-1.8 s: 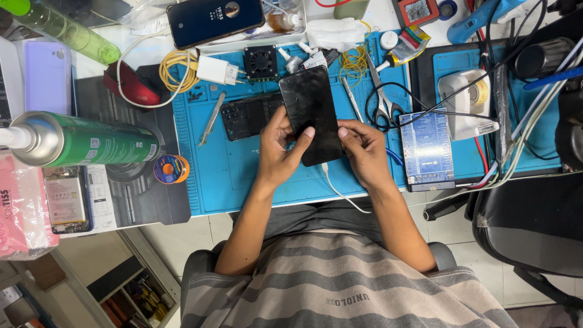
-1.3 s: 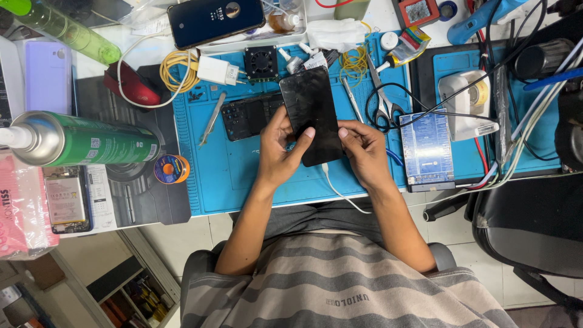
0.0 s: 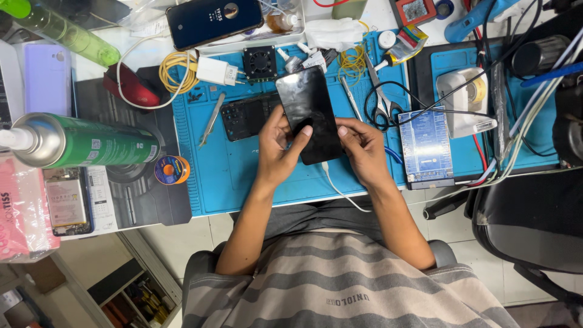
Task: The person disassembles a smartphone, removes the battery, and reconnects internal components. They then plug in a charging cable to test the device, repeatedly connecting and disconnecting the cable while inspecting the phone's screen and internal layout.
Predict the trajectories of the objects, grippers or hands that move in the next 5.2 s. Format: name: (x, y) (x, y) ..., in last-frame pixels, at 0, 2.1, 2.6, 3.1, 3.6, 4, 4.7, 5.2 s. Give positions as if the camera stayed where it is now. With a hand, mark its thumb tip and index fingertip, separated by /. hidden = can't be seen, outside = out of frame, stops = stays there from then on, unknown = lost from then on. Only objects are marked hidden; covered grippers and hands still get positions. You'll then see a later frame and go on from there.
black smartphone with open back: (310, 115) (297, 127) (285, 145) (281, 152) (299, 144) (301, 142) stops
white charging cable: (343, 195) (332, 206) (323, 218) (319, 224) (327, 199) stops
left hand: (310, 127)/(304, 103) (310, 137)/(303, 103) (282, 162)/(313, 109) (270, 173)/(318, 117) (311, 170)/(311, 107) (319, 167)/(311, 105) stops
right hand: (339, 130)/(331, 120) (287, 29)/(298, 32) (333, 143)/(334, 138) (322, 163)/(324, 157) (311, 158)/(314, 148) (315, 153)/(318, 144) stops

